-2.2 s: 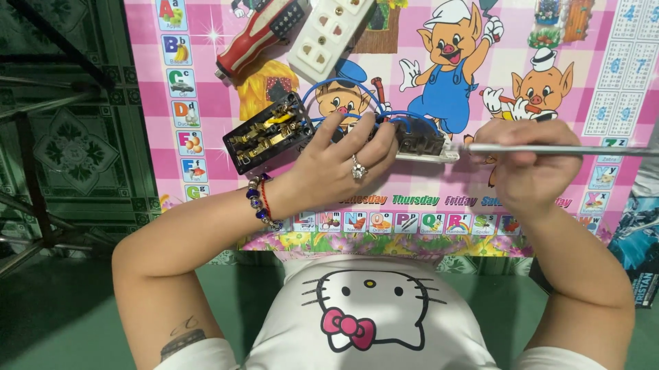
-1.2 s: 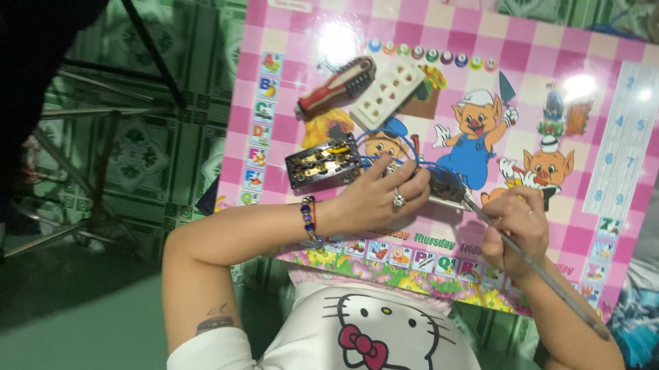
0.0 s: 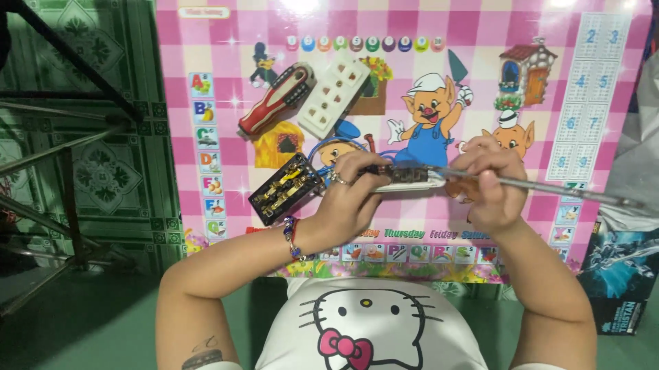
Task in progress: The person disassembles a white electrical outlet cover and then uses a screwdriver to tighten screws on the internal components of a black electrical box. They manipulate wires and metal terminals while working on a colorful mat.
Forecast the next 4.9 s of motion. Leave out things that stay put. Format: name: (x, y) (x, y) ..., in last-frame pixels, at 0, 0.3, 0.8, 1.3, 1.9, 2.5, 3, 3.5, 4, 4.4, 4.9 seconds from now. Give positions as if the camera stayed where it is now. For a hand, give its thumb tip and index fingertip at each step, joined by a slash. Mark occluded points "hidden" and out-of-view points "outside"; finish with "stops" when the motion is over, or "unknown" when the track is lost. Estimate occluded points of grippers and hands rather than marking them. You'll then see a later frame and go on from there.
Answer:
white outlet with blue wires: (402, 178) (401, 168) (397, 157) (394, 153) (394, 168) (399, 177) (404, 170) (398, 166) (396, 159) (398, 156) (410, 162)
black electrical box with brass terminals: (286, 189) (287, 177) (289, 161) stops
metal screwdriver shaft: (546, 188) (532, 196) (521, 184) (483, 175) (517, 155) (514, 171) (522, 173) (487, 163) (506, 137) (512, 135) (536, 157)
left hand: (385, 185)/(390, 182) (386, 176)/(393, 170) (380, 173)/(388, 158) (378, 194)/(387, 156) (373, 171)/(379, 169) (388, 185)/(386, 183) (385, 172)/(391, 172) (388, 172)/(386, 168) (385, 168)/(383, 163) (385, 166)/(385, 159) (396, 172)/(395, 163)
right hand: (491, 169)/(471, 175) (484, 172)/(469, 177) (461, 167)/(455, 173) (430, 157)/(430, 160) (453, 166)/(434, 168) (461, 178)/(437, 178) (467, 171)/(442, 173) (442, 165)/(427, 162) (446, 150)/(433, 155) (452, 146)/(436, 151) (480, 159)/(454, 162)

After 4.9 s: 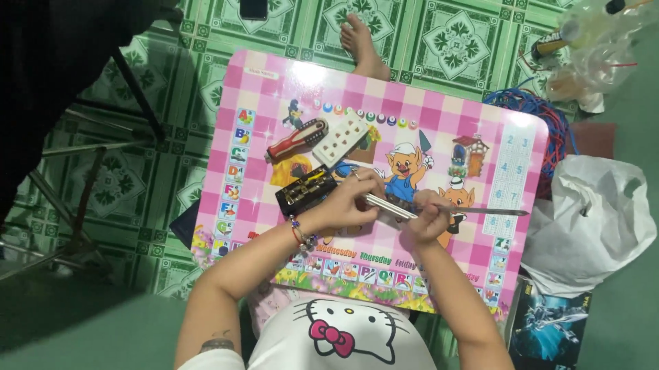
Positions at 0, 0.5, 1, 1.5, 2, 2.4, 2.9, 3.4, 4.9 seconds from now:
metal screwdriver shaft: (474, 210) (472, 200) (446, 212) (417, 197) (450, 208) (466, 202) (462, 225) (457, 232) (438, 231)
left hand: (377, 212)/(378, 204) (374, 206)/(375, 198) (369, 205)/(371, 202) (370, 203)/(371, 203) (370, 199)/(372, 199) (369, 205)/(373, 205) stops
right hand: (437, 207)/(420, 210) (438, 198)/(423, 200) (417, 210)/(406, 208) (394, 197)/(399, 196) (409, 196)/(410, 197) (422, 198)/(420, 200) (425, 207)/(424, 208) (418, 211)/(418, 212) (402, 205)/(402, 203)

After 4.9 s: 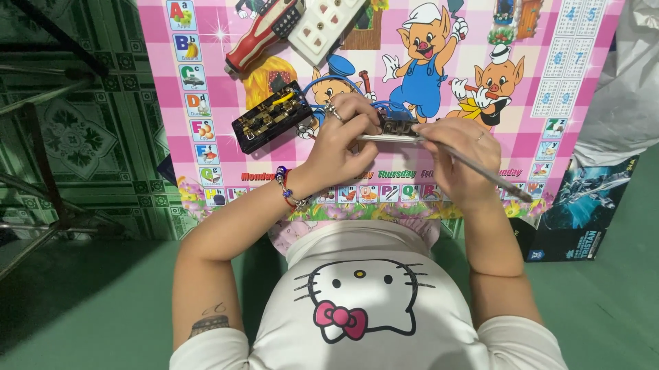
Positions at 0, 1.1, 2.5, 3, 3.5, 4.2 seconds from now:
metal screwdriver shaft: (474, 165) (485, 157) hidden hidden hidden hidden
stars-and-stripes screwdriver handle: (263, 34) (263, 34) (534, 54) (589, 118) (522, 187) (465, 215)
left hand: (372, 135)/(378, 137) (373, 134)/(377, 134) (542, 130)/(590, 30) (534, 161)/(590, 98) (486, 194)/(531, 154) (436, 229)/(477, 192)
right hand: (420, 134)/(420, 129) (536, 174)/(490, 176) (464, 139)/(465, 119) (455, 116)/(454, 89) (452, 118)/(449, 87) (473, 165)/(466, 123)

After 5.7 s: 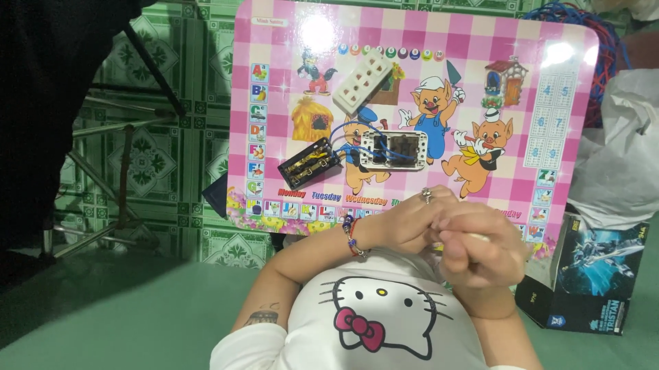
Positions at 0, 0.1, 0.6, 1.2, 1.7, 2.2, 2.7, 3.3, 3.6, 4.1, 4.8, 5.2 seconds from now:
white outlet with blue wires: (393, 150) (393, 150) (393, 150) (398, 156) (400, 162) stops
metal screwdriver shaft: hidden hidden hidden (439, 206) (471, 198) (462, 194) (459, 199) (455, 201) (449, 189) (453, 178) (443, 166) (456, 180)
stars-and-stripes screwdriver handle: (461, 245) (461, 244) (479, 235) (524, 232) (588, 241) (573, 249) (570, 272) (558, 279) (547, 261) (555, 245) (530, 226) (565, 236)
left hand: (439, 238)/(446, 228) (434, 238)/(443, 228) (443, 230)/(447, 220) (385, 175)/(392, 138) (402, 179)/(412, 150) (398, 178)/(408, 148) (398, 179)/(409, 148) (399, 178)/(409, 149) (399, 181)/(409, 149) (387, 176)/(409, 147) (387, 175)/(410, 150) (386, 182)/(408, 148)
right hand: (451, 237)/(444, 239) (450, 239)/(441, 239) (448, 239)/(475, 215) (497, 225)/(571, 249) (580, 251)/(644, 238) (552, 255)/(587, 235) (540, 271)/(607, 262) (527, 242)/(521, 239) (497, 244)/(531, 226) (515, 221)/(544, 207) (502, 202)/(603, 242) (542, 225)/(632, 276)

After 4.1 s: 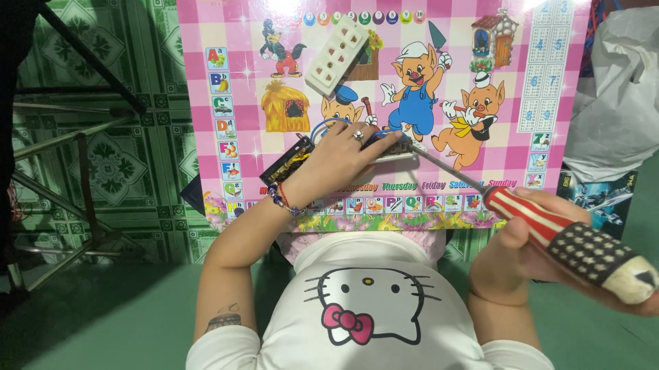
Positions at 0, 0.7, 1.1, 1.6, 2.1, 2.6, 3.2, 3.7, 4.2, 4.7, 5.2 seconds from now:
white outlet with blue wires: (387, 148) (386, 148) (387, 149) (388, 150) (391, 152) (387, 151) (391, 163) (390, 154) stops
metal screwdriver shaft: (448, 169) (437, 164) (452, 166) (461, 178) (455, 176) (442, 170) (471, 169) (487, 168) (480, 168) stops
stars-and-stripes screwdriver handle: (568, 243) (543, 235) (578, 226) (590, 241) (581, 246) (547, 225) (466, 162) (614, 190) (595, 184) (590, 188) (586, 191)
left hand: (374, 162)/(397, 128) (375, 160)/(397, 132) (374, 168)/(396, 130) (373, 170)/(395, 133) (373, 169)/(397, 132) (375, 166)/(398, 131) (383, 180)/(413, 160) (371, 169)/(392, 139) (371, 172)/(390, 141) (367, 178)/(390, 160) (364, 181)/(377, 168)
right hand: (522, 217)/(554, 197) (507, 200)/(638, 268) (549, 210)/(657, 277) (573, 232)/(647, 287) (552, 225)/(649, 295) (496, 182)/(606, 240) (428, 176)/(474, 138) (625, 181)/(654, 171) (616, 178)/(631, 173) (611, 184)/(623, 178) (607, 186)/(620, 188)

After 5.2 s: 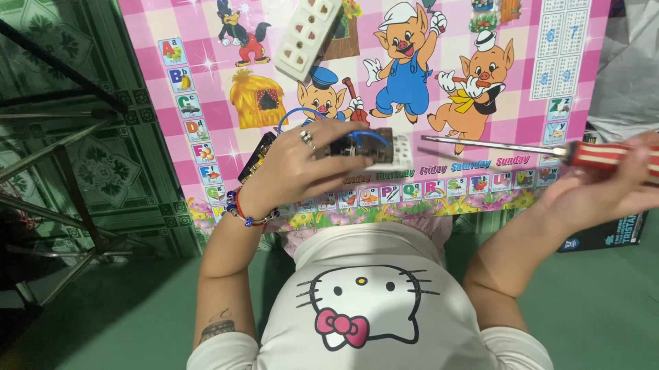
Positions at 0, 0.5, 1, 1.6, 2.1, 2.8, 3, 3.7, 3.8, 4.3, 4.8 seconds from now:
white outlet with blue wires: (373, 149) (374, 192) (374, 203) (369, 178) (367, 167) (374, 189) (371, 179) (363, 135) (362, 133) (368, 135) (365, 138)
metal screwdriver shaft: (492, 145) (518, 203) (513, 212) (499, 199) (486, 189) (503, 213) (500, 210) (445, 155) (439, 146) (424, 137) (420, 145)
stars-and-stripes screwdriver handle: (616, 159) (632, 211) (626, 209) (617, 210) (612, 220) (623, 237) (621, 236) (584, 210) (574, 197) (558, 165) (554, 185)
left hand: (353, 175)/(365, 160) (350, 214)/(344, 195) (351, 219)/(337, 201) (356, 196)/(348, 176) (361, 182)/(355, 161) (356, 193)/(346, 178) (358, 188)/(346, 176) (353, 149)/(335, 141) (356, 147)/(337, 134) (363, 147)/(367, 120) (358, 138)/(372, 119)
right hand: (642, 153)/(658, 154) outside/(658, 206) outside/(653, 199) outside/(642, 200) (653, 253)/(653, 216) outside outside/(656, 230) (568, 213)/(648, 252) (560, 191)/(658, 208) (502, 128)/(553, 128) (478, 149)/(497, 157)

